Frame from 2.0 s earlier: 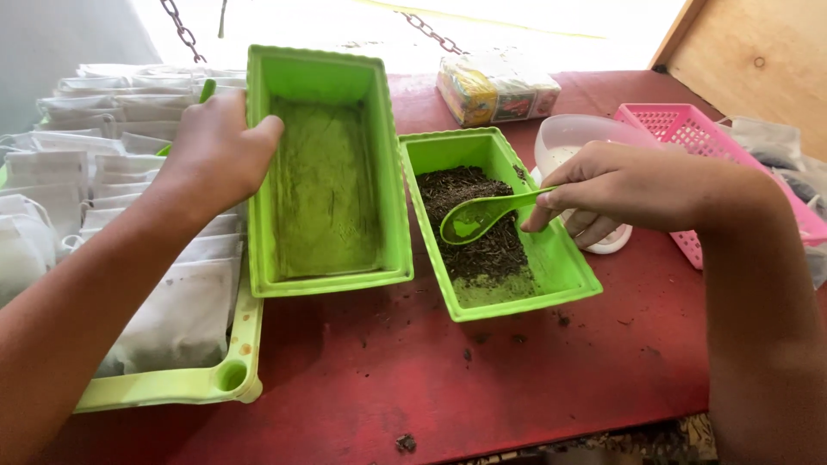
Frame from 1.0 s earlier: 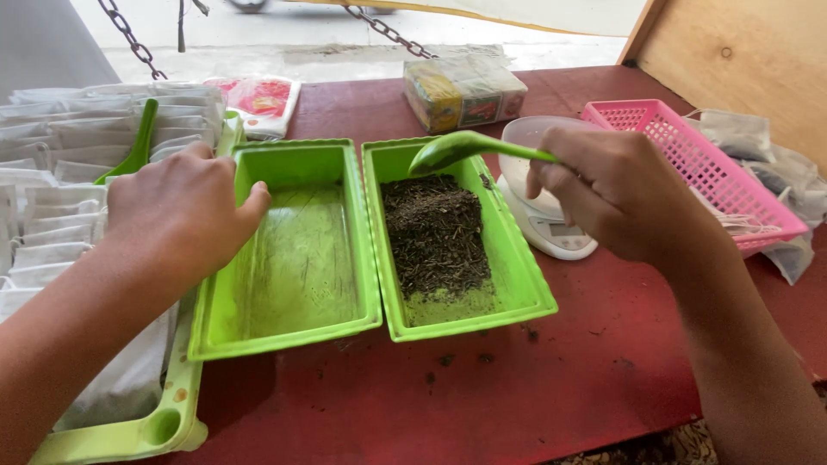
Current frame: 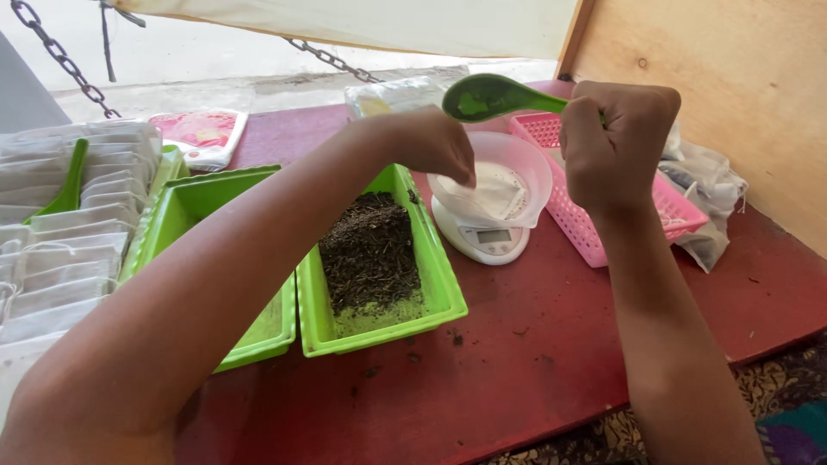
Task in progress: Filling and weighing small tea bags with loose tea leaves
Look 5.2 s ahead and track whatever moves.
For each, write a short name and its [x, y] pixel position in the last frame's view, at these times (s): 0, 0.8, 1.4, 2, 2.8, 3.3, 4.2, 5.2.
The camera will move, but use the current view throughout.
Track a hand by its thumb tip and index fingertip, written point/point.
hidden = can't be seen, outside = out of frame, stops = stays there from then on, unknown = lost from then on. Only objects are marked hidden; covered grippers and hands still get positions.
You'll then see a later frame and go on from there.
green plastic spoon: [519, 97] [552, 62] [412, 127] [356, 225] [340, 292] stops
white drawstring tea bag: [491, 194] [465, 150] [275, 186] [178, 192] [169, 252] [213, 246] [257, 239] [250, 221]
left hand: [472, 184]/[474, 181] [463, 110]/[443, 127] [278, 149]/[267, 160] [181, 143]/[225, 150] [234, 216]/[273, 191] [319, 286]/[297, 164] [311, 279]/[316, 169] [284, 245]/[289, 196]
right hand: [582, 113]/[581, 162] [609, 104]/[582, 144] [467, 146]/[460, 179] [383, 214]/[377, 209] [327, 243]/[320, 244] [334, 245]/[319, 243] [334, 257]/[320, 244] [354, 268]/[377, 255]

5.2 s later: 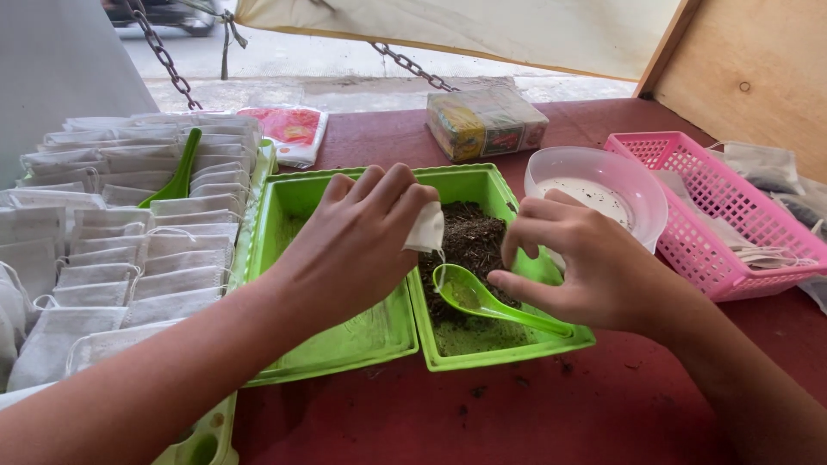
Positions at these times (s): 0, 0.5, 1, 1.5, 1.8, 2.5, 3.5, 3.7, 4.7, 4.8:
green plastic spoon: [494, 305] [491, 301] [497, 207] [489, 200] [487, 223] [484, 228] [493, 187] [498, 186] [485, 245] [484, 251]
left hand: [413, 251]/[431, 203] [414, 256]/[419, 204] [418, 245]/[412, 195] [419, 249]/[419, 194] [425, 251]/[424, 191] [425, 252]/[422, 183] [419, 250]/[428, 182] [421, 250]/[432, 176] [420, 255]/[430, 182] [420, 256]/[430, 186]
right hand: [491, 283]/[512, 272] [500, 305]/[530, 312] [526, 214]/[551, 211] [514, 220]/[501, 199] [520, 230]/[500, 216] [515, 237]/[490, 222] [525, 209]/[514, 177] [521, 207]/[516, 189] [517, 216]/[502, 232] [514, 222]/[503, 240]

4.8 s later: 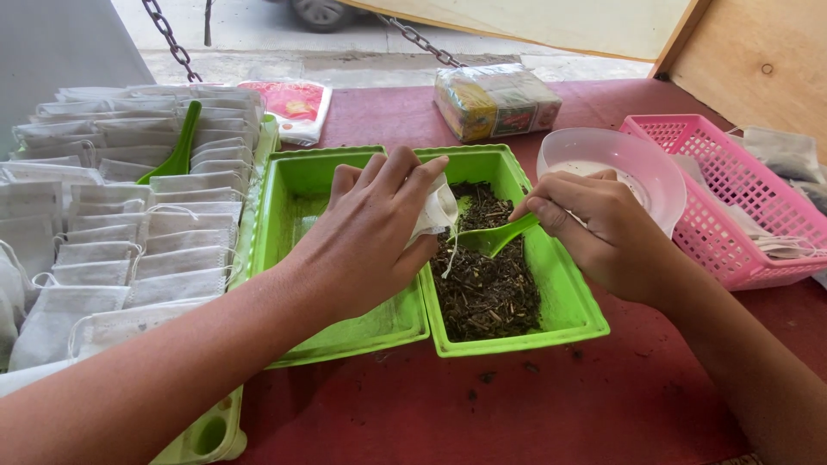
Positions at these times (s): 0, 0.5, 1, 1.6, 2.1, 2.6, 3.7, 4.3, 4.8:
green plastic spoon: [501, 235] [504, 247] [508, 237] [533, 199] stops
left hand: [431, 240]/[444, 165] [430, 242]/[444, 167] [431, 238]/[442, 162] [433, 247]/[446, 176] [435, 248]/[441, 195] stops
right hand: [531, 205]/[518, 224] [524, 212]/[511, 236] [540, 190]/[520, 221] [605, 131]/[564, 170] [614, 127]/[565, 168] [600, 135]/[566, 171] [588, 145]/[555, 176] [594, 137]/[558, 176] [599, 137]/[565, 174]

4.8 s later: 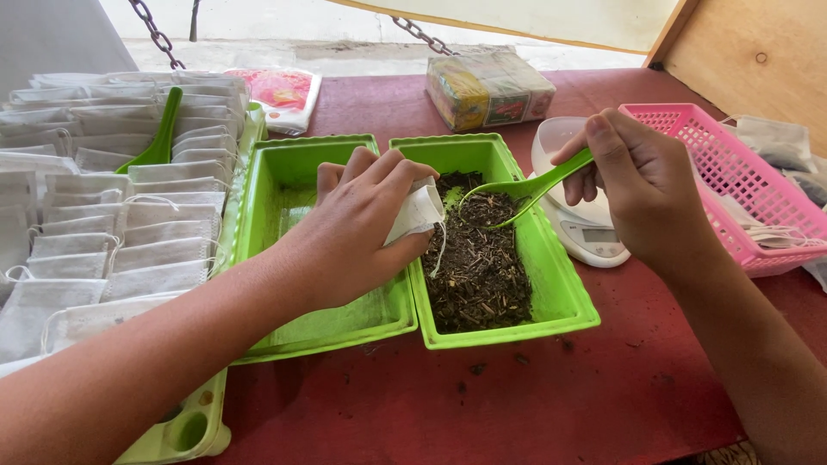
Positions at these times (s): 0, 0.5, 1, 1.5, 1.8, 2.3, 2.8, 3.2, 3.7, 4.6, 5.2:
green plastic spoon: [530, 190] [528, 193] [508, 202] [473, 204] [479, 159] [511, 200] [488, 230] stops
white drawstring tea bag: [419, 212] [421, 219] [425, 229] [432, 225] [413, 191] [373, 190] [450, 173] [451, 256] [454, 262] [508, 168] [515, 196]
left hand: [428, 241]/[433, 185] [443, 245]/[439, 191] [453, 257]/[442, 203] [462, 256]/[460, 207] [434, 207]/[445, 185] [364, 156]/[413, 181] [431, 158]/[430, 136] [459, 208]/[455, 133] [462, 215]/[446, 236] [468, 243]/[457, 226] [486, 252]/[437, 240]
right hand: [592, 122]/[557, 161] [589, 126]/[554, 166] [575, 137]/[533, 175] [502, 229]/[490, 195] [524, 188]/[517, 160] [536, 195]/[523, 181] [512, 218]/[504, 152] [512, 208]/[504, 211] [473, 285]/[486, 278] [505, 228]/[505, 214] [495, 245]/[496, 251]

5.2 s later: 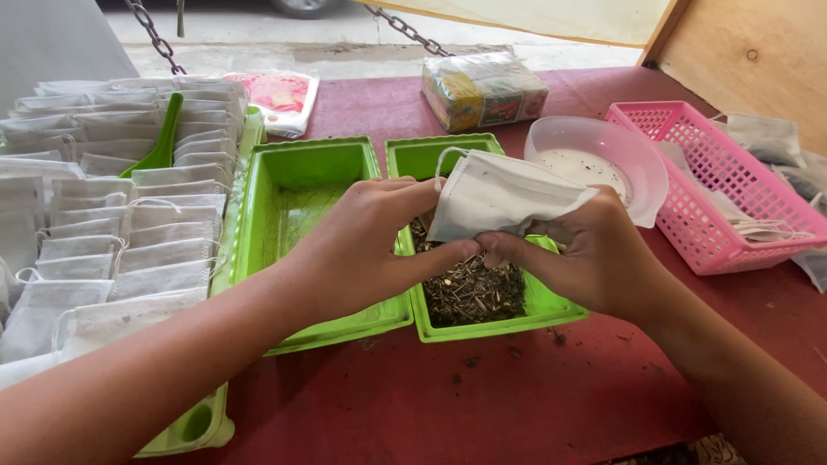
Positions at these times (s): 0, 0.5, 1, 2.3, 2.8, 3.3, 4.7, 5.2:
white drawstring tea bag: [501, 196] [499, 182] [488, 199] [602, 142] [596, 147] stops
left hand: [476, 250]/[429, 239] [478, 239]/[460, 212] [466, 237]/[468, 223] [587, 153]/[588, 122] [577, 106]/[564, 108] [586, 101]/[568, 119] [582, 133]/[575, 120] [576, 131]/[564, 118]
right hand: [485, 243]/[486, 248] [512, 209]/[513, 198] [514, 237]/[508, 226] [617, 158]/[641, 147] [657, 121]/[673, 88] [642, 132]/[644, 126] [623, 149]/[630, 159] [622, 150]/[626, 155]

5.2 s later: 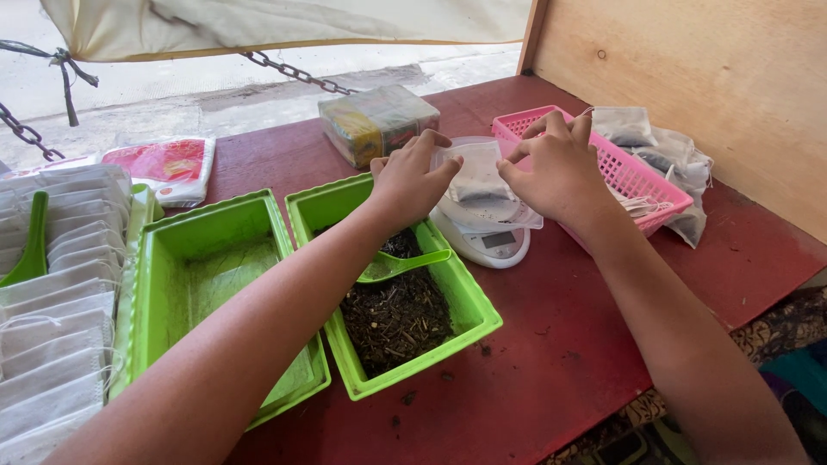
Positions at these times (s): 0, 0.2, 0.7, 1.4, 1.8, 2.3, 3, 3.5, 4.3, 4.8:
white drawstring tea bag: [476, 174] [476, 174] [476, 174] [476, 174] [480, 172] [489, 127] [282, 283] outside outside outside
left hand: [460, 160]/[449, 148] [459, 160]/[450, 147] [461, 162]/[451, 152] [461, 160]/[454, 171] [460, 152]/[460, 174] [474, 144]/[441, 145] [192, 289]/[236, 254] outside outside outside
right hand: [505, 168]/[511, 170] [504, 167]/[512, 170] [505, 166]/[514, 173] [505, 173]/[513, 177] [502, 181]/[511, 178] [526, 121]/[529, 116] [362, 242]/[323, 224] outside outside [249, 181]/[244, 184]

